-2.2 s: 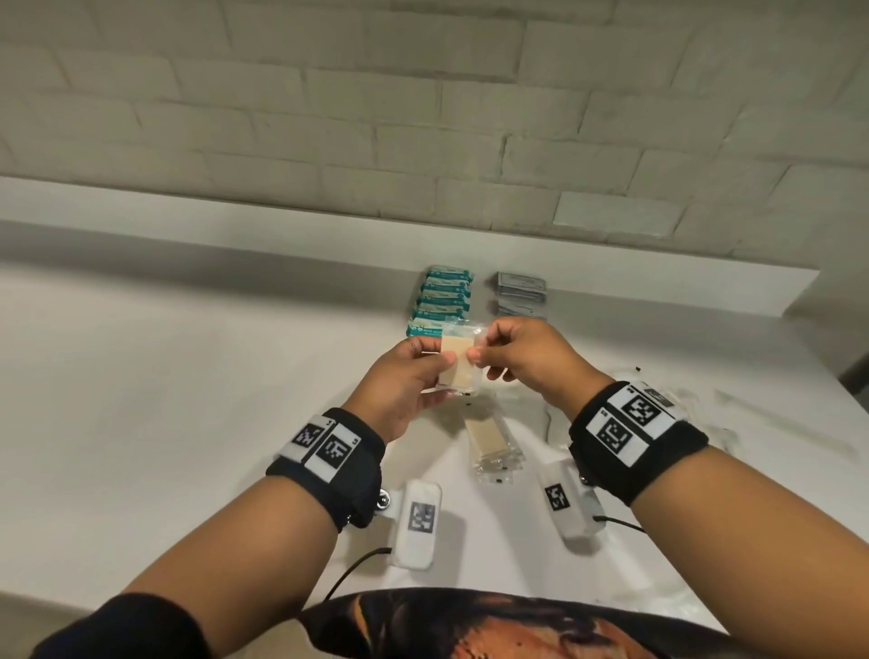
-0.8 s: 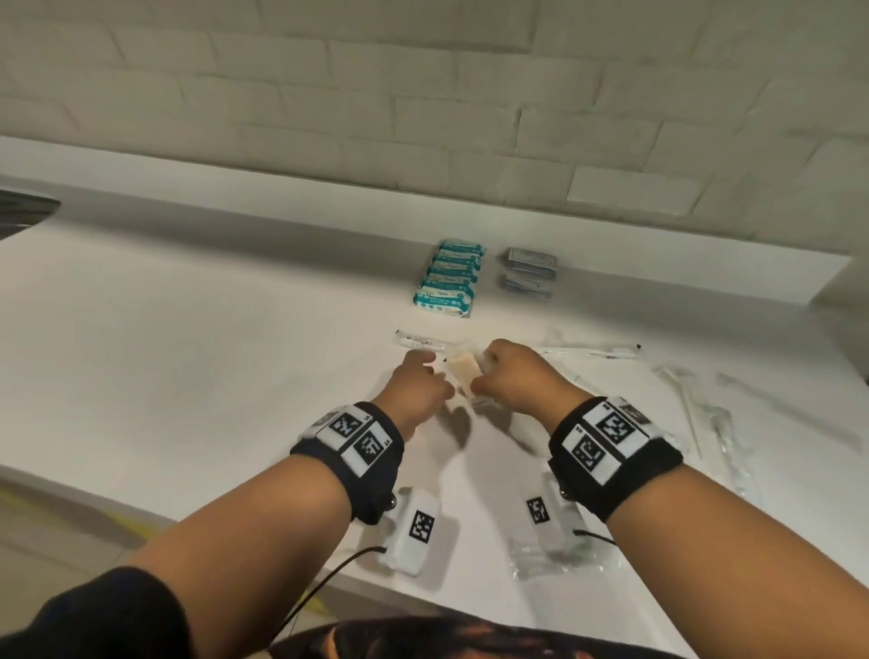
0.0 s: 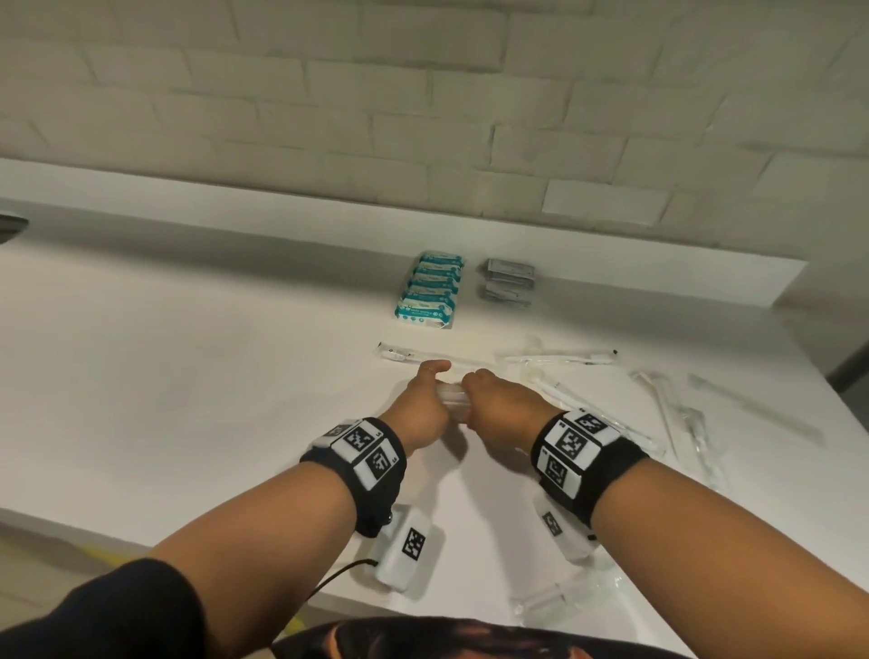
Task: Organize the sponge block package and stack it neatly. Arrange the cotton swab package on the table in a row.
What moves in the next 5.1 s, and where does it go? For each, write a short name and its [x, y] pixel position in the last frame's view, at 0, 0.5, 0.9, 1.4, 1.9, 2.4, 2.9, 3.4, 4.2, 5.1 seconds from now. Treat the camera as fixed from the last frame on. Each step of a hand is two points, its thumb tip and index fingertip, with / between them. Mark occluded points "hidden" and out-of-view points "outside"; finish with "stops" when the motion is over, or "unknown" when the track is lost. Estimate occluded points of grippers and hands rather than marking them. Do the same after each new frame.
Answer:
beige sponge block in clear wrapper: [454, 397] [482, 312] [502, 306] [506, 325] stops
long white swab in clear wrapper: [428, 357] hidden hidden hidden [466, 365] [453, 393] [597, 391] [624, 415] [662, 418] [613, 351]
long white swab in clear wrapper: [563, 357] hidden hidden hidden [538, 384] [574, 367] [595, 526] [675, 413] [641, 372] [627, 320]
left hand: [452, 411]/[445, 363] [488, 318]/[490, 321] [503, 302]/[492, 314] [504, 326]/[484, 331] [434, 373]/[434, 353] [422, 411]/[407, 402] [562, 409]/[553, 403] [578, 429]/[564, 424] [621, 448]/[609, 451] [588, 347]/[598, 342]
right hand: [470, 414]/[466, 396] [483, 327]/[480, 327] [505, 305]/[502, 309] [510, 326]/[517, 333] [572, 382]/[556, 369] [620, 410]/[622, 403] [671, 542]/[659, 529] [694, 476]/[715, 464] [675, 440]/[660, 433] [616, 343]/[610, 338]

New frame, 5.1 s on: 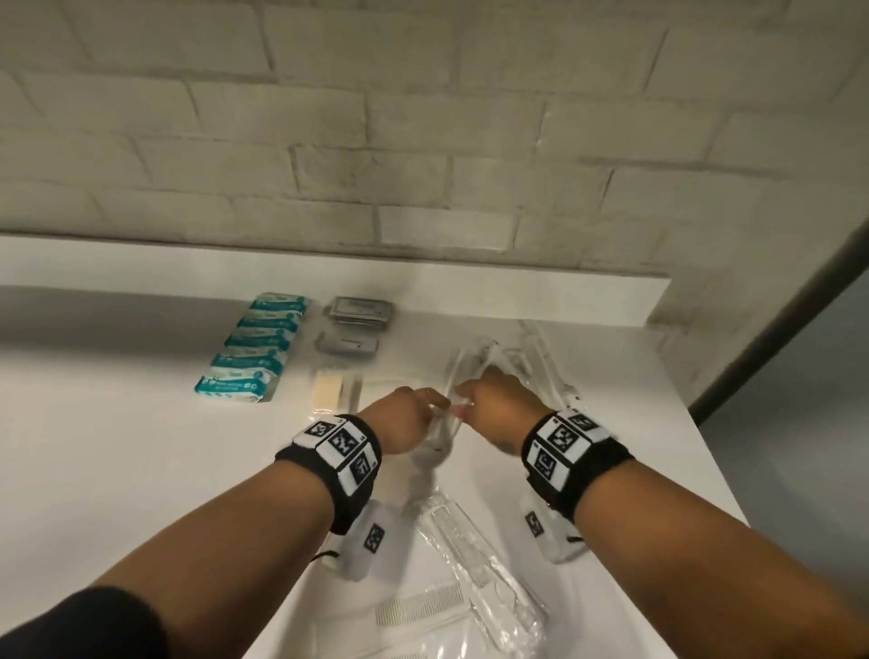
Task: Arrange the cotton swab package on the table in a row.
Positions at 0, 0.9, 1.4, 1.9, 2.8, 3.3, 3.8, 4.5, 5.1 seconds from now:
long white swab in clear wrapper: [441, 424] [475, 461] [453, 415] [441, 418] [425, 346] [419, 341] stops
long white swab in clear wrapper: [466, 378] [504, 424] [519, 395] [500, 375] [438, 345] [437, 339] stops
long white swab in clear wrapper: [505, 361] [505, 361] [505, 361] [505, 361] [505, 361] [521, 339] [491, 376] [452, 333] [453, 334]
long white swab in clear wrapper: hidden [547, 372] [547, 372] [547, 372] [547, 372] [547, 372] [547, 372] [547, 372] [535, 351]
left hand: [422, 415]/[441, 401] [437, 430]/[462, 425] [430, 439]/[428, 421] [405, 465]/[430, 445] [423, 393]/[428, 370] [423, 390]/[452, 363] [428, 397]/[449, 372] [437, 396]/[450, 346] [477, 417]/[474, 361]
right hand: [457, 405]/[457, 394] [520, 453]/[496, 412] [540, 440]/[533, 432] [532, 414]/[523, 403] [433, 394]/[428, 387] [539, 359]/[538, 353] [488, 356]/[499, 355] [461, 373]/[463, 366] [543, 371]/[543, 371]

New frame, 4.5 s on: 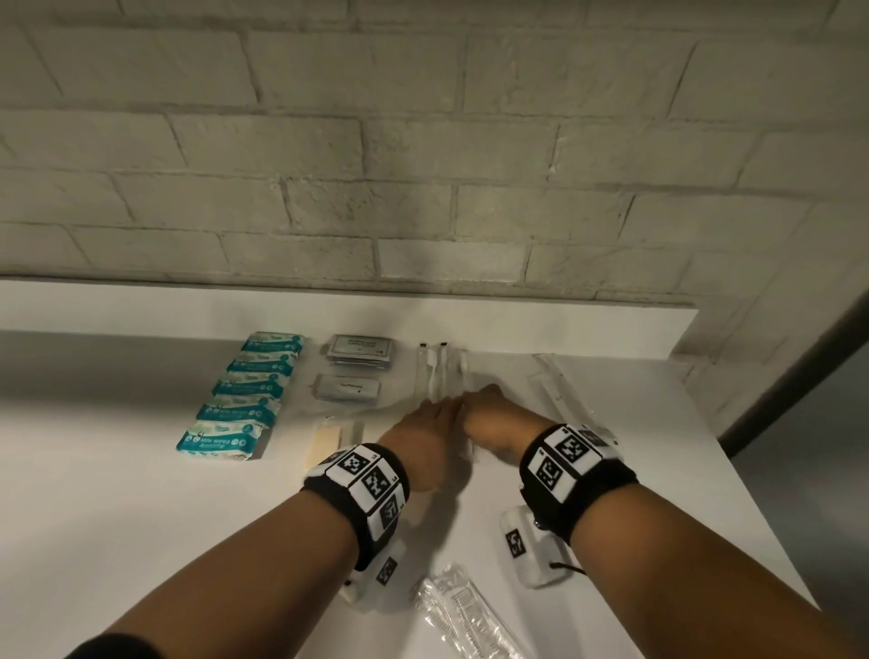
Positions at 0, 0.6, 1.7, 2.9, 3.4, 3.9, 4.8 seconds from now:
long white swab in clear wrapper: [561, 398] [551, 389] [498, 381] [483, 392] stops
long white swab in clear wrapper: [573, 394] [573, 394] [573, 394] [552, 357] [521, 425] [507, 403] [532, 398]
left hand: [447, 449]/[460, 391] [493, 475]/[487, 406] [484, 480]/[487, 419] [491, 472]/[510, 421] [491, 472]/[509, 422] [507, 457]/[474, 388] [483, 468]/[473, 393]
right hand: [473, 421]/[474, 411] [565, 419]/[564, 417] [529, 413]/[530, 400] [538, 363]/[552, 351] [523, 442]/[515, 402] [521, 433]/[517, 378] [558, 451]/[559, 394]

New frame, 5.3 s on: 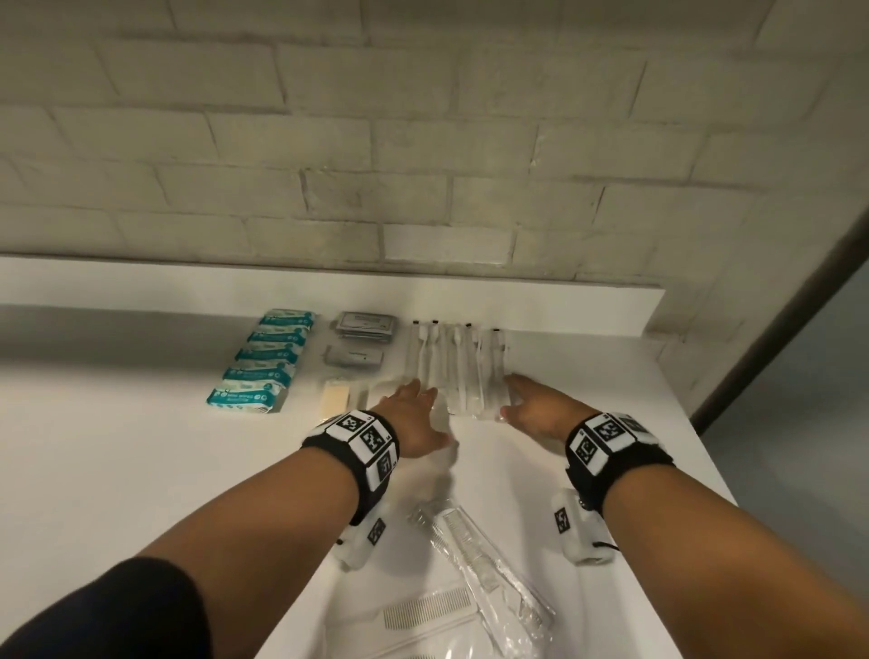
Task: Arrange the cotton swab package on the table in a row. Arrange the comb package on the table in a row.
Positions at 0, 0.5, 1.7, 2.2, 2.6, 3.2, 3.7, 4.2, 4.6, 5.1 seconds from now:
white comb in clear wrapper: [410, 611] [410, 611] [460, 513] [421, 492] [465, 520] [399, 485] [400, 495] [574, 469] [611, 448] [580, 432]
white comb in clear wrapper: hidden hidden outside outside [406, 629] [423, 567] [478, 516] [614, 506] [733, 541] [677, 412]
left hand: [453, 439]/[433, 385] [455, 414]/[426, 364] [427, 516]/[410, 508] [390, 508]/[380, 507] [434, 545]/[436, 497] [379, 510]/[375, 506] [374, 517]/[371, 520] [599, 509]/[586, 505] [593, 458]/[589, 470] [552, 419]/[561, 412]
right hand: [503, 408]/[514, 376] [498, 402]/[500, 363] [496, 564]/[503, 496] [456, 634]/[440, 591] [473, 640]/[463, 637] [477, 567]/[477, 541] [504, 552]/[520, 512] [618, 439]/[630, 405] [707, 461]/[698, 451] [666, 445]/[657, 450]

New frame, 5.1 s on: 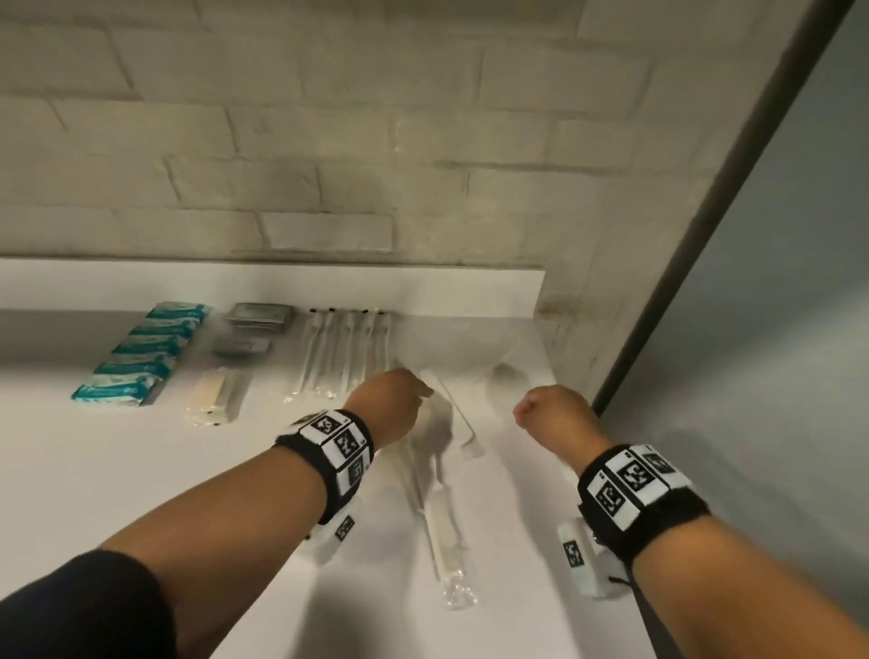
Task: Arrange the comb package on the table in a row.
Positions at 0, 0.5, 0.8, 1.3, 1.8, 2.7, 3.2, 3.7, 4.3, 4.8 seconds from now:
white comb in clear wrapper: [448, 408] [435, 362] [425, 345] [418, 343] [411, 346] [429, 348] stops
white comb in clear wrapper: [513, 380] [461, 367] [445, 361] [438, 362] [448, 347] stops
white comb in clear wrapper: [437, 523] [437, 523] [437, 523] [437, 523] [425, 476] [478, 373] [472, 364] [476, 337] stops
white comb in clear wrapper: [448, 546] [448, 546] [448, 546] [448, 546] [448, 546] [448, 546] [448, 546] [439, 515] [511, 380] [504, 376]
left hand: [418, 396]/[433, 389] [464, 428]/[457, 397] [438, 408]/[430, 368] [433, 401]/[421, 362] [432, 400]/[423, 364] [436, 381]/[430, 358] [456, 393]/[447, 371] [442, 378]/[447, 367] [461, 395]/[452, 372] [490, 401]/[475, 377]
right hand: [524, 414]/[520, 420] [469, 386]/[472, 369] [461, 394]/[451, 372] [449, 394]/[440, 359] [401, 455]/[417, 398] [509, 379]/[512, 381] [481, 386]/[475, 361] [416, 483]/[438, 457] [504, 367]/[516, 357] [508, 382]/[500, 361]

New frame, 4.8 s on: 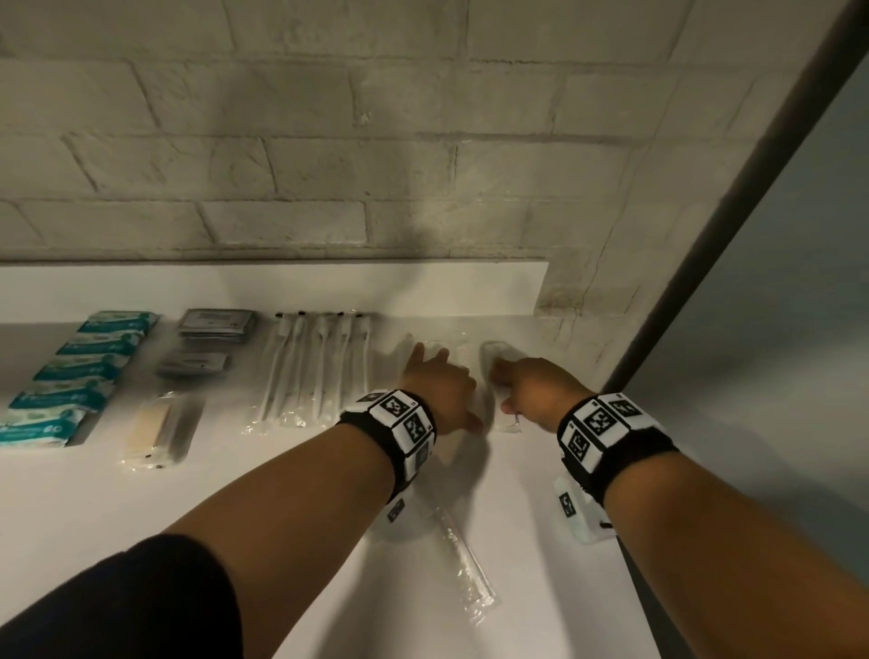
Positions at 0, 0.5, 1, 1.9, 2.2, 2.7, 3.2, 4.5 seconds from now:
white comb in clear wrapper: [502, 391] [502, 369] stops
white comb in clear wrapper: [459, 554] [459, 554] [466, 475] [540, 390] [538, 391] [543, 391] [530, 361] [531, 372]
left hand: [488, 424]/[469, 391] [452, 391]/[466, 378] [451, 391]/[468, 382] [514, 411]/[508, 383] [516, 410]/[510, 382] [507, 400]/[503, 375] [485, 415]/[477, 388] [412, 418]/[413, 378]
right hand: [508, 398]/[498, 372] [429, 495]/[453, 472] [487, 490]/[487, 482] [542, 400]/[532, 384] [540, 389]/[528, 378] [537, 396]/[530, 367] [510, 406]/[509, 402] [456, 424]/[441, 414]

